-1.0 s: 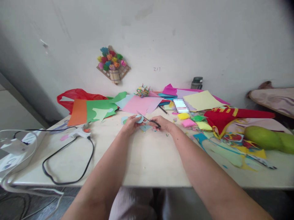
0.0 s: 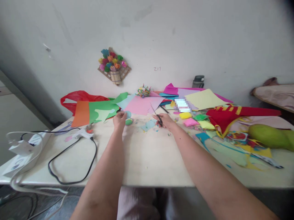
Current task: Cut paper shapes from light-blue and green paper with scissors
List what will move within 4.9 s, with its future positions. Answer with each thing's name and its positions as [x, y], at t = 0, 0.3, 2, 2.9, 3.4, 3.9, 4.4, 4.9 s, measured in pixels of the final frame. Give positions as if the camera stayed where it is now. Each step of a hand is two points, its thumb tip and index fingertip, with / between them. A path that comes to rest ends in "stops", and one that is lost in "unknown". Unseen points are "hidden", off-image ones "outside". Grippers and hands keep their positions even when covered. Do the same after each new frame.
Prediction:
black-handled scissors: [157, 116] [157, 115] [158, 112] [160, 111] [159, 111] [160, 109] [159, 111] [158, 111]
light-blue paper circle: [128, 114] [127, 120] stops
light-blue paper piece: [151, 123] [151, 123] [152, 121] [152, 121] [152, 120] [150, 119] stops
left hand: [128, 114]/[127, 114] [126, 117]/[125, 118] [149, 120]/[147, 123] [147, 120]/[147, 122] [148, 120]/[148, 122] [146, 114]/[147, 121] [147, 117]/[144, 119] [143, 113]/[144, 120]
right hand: [152, 115]/[156, 120] [152, 116]/[156, 119] [155, 119]/[155, 114] [154, 115]/[158, 112] stops

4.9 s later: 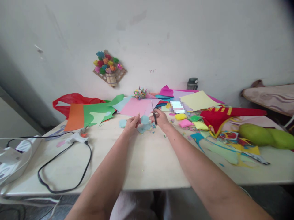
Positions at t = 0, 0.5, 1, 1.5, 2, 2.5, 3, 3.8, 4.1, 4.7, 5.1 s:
black-handled scissors: [154, 113] [155, 112] [153, 111] [153, 114] [148, 120] [148, 120] [148, 121] [148, 121] [149, 121] [151, 115] [151, 116]
light-blue paper piece: [145, 120] [144, 118] [143, 120] [141, 119] [138, 118] [138, 119] [138, 119] [137, 118] [138, 118] [145, 120] [145, 122]
left hand: [139, 115]/[140, 122] [144, 121]/[142, 121] [142, 120]/[142, 116] [143, 119]/[141, 120] [140, 118]/[138, 119] [140, 118]/[139, 119] [140, 118]/[138, 119] [139, 117]/[138, 118] [139, 117]/[139, 118] [144, 121]/[143, 124] [144, 121]/[140, 124]
right hand: [150, 117]/[152, 113] [149, 116]/[152, 112] [149, 118]/[150, 113] [148, 116]/[150, 116] [144, 123]/[147, 125] [144, 124]/[147, 126] [144, 124]/[147, 125] [145, 124]/[148, 126] [144, 124]/[148, 125] [147, 120]/[149, 115] [147, 121]/[148, 115]

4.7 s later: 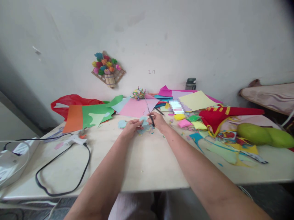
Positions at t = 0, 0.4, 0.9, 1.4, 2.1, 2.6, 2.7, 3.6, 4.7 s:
black-handled scissors: [150, 116] [150, 116] [151, 114] [147, 119] [144, 120] stops
light-blue paper piece: [144, 121] [144, 122] [142, 121] [136, 116] [136, 116] [136, 116] [136, 116] [135, 116] [133, 117]
left hand: [143, 122]/[142, 124] [143, 122]/[140, 125] [144, 122]/[142, 123] [137, 118]/[135, 118] [137, 117]/[136, 117] [137, 118]/[136, 117] [137, 118]/[136, 117] [136, 117]/[135, 117] [134, 117]/[133, 117]
right hand: [146, 121]/[148, 116] [146, 122]/[147, 116] [145, 119]/[148, 115] [142, 120]/[146, 124] [140, 122]/[144, 125] [140, 123]/[143, 125] stops

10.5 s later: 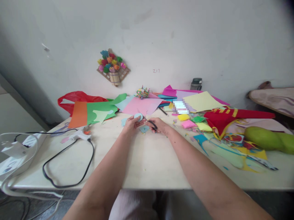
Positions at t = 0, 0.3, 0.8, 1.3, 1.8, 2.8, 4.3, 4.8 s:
black-handled scissors: [148, 120] [148, 120] [148, 120] [148, 120] [148, 120] [148, 120] [159, 111] [155, 113]
light-blue paper piece: [138, 117] [139, 117] [138, 117] [137, 116] [138, 117] [137, 117] [150, 117] [136, 115]
left hand: [141, 117]/[141, 116] [141, 118]/[142, 117] [141, 117]/[141, 116] [139, 117]/[139, 116] [140, 117]/[140, 116] [139, 117]/[139, 116] [145, 117]/[144, 120] [135, 116]/[134, 118]
right hand: [145, 124]/[148, 125] [145, 123]/[148, 125] [145, 124]/[149, 125] [145, 124]/[149, 125] [145, 123]/[149, 125] [144, 124]/[149, 126] [154, 115]/[157, 112] unknown

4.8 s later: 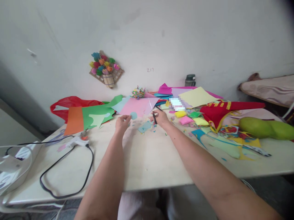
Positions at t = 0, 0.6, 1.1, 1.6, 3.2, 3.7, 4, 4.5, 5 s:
black-handled scissors: [153, 113] [150, 116] [149, 116] [147, 117] [148, 120] [151, 114] [152, 114] [154, 111] [153, 112]
light-blue paper piece: [134, 116] [125, 123] [124, 123] hidden [122, 124] stops
light-blue paper piece: [146, 126] [146, 126] [146, 126] [146, 126] [146, 124] [147, 124] [148, 122] [148, 118] [146, 118]
left hand: [132, 117]/[131, 120] [122, 123]/[120, 126] [121, 126]/[119, 127] [131, 121]/[132, 121] [147, 128]/[143, 126] [145, 125]/[142, 126] [144, 123]/[143, 124] [140, 119]/[140, 120] [145, 119]/[143, 122]

